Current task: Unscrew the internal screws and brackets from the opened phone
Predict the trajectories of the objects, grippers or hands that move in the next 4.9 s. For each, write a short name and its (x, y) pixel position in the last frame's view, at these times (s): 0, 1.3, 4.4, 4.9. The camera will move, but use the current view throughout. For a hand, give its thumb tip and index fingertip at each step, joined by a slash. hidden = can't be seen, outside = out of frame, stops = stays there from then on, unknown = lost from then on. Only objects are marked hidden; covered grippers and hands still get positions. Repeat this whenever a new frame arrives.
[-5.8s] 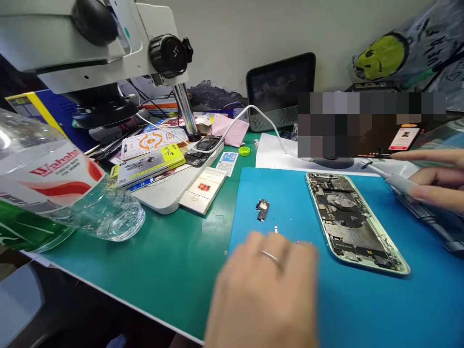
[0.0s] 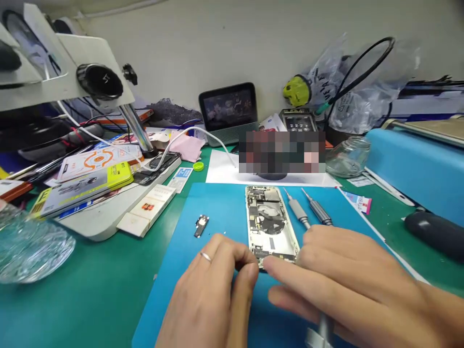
dark grey precision screwdriver: (323, 327) (311, 309) (320, 320) (306, 295)
right hand: (284, 280)/(257, 264) (287, 264)/(268, 264) (316, 283)/(254, 253) unknown

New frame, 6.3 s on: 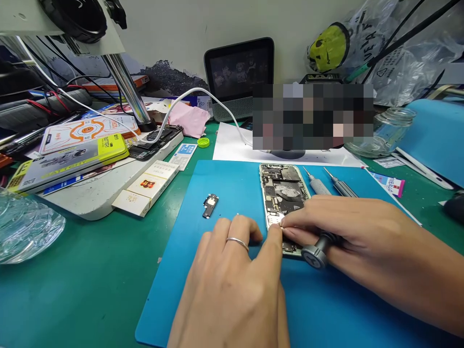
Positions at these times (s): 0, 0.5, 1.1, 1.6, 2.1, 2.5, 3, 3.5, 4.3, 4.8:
dark grey precision screwdriver: (322, 247) (326, 242) (323, 237) (320, 234) (320, 234) (320, 234) stops
left hand: (250, 272)/(280, 244) (254, 267)/(280, 231) (252, 260)/(279, 224) (248, 245)/(278, 222) (258, 257)/(278, 220) (256, 254)/(278, 222) (255, 248)/(279, 223) (259, 251)/(280, 225) (263, 253)/(279, 228) (258, 253)/(276, 221)
right hand: (293, 218)/(281, 237) (301, 211)/(288, 236) (294, 218)/(277, 230) (290, 221)/(275, 224) (305, 214)/(280, 227) (306, 216)/(280, 225) (296, 212)/(280, 227) (304, 212)/(281, 227) (304, 217)/(278, 223) (299, 218)/(278, 228)

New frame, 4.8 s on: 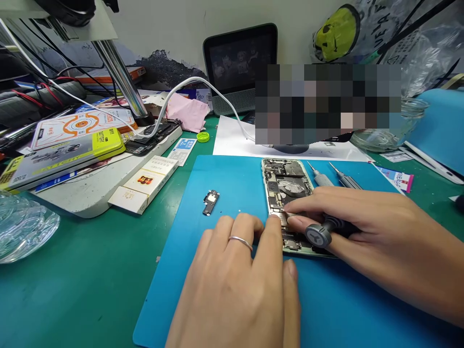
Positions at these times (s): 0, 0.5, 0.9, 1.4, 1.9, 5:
dark grey precision screwdriver: (329, 228) (429, 247) (401, 231) (392, 231) (389, 231) hidden
left hand: (261, 251)/(280, 217) (257, 242)/(282, 236) (258, 242)/(282, 233) (259, 239)/(284, 237) (263, 243)/(284, 232) (265, 266)/(282, 284)
right hand: (304, 215)/(282, 224) (430, 217)/(361, 223) (378, 242)/(323, 233) (366, 237)/(317, 230) (372, 238)/(317, 232) unknown

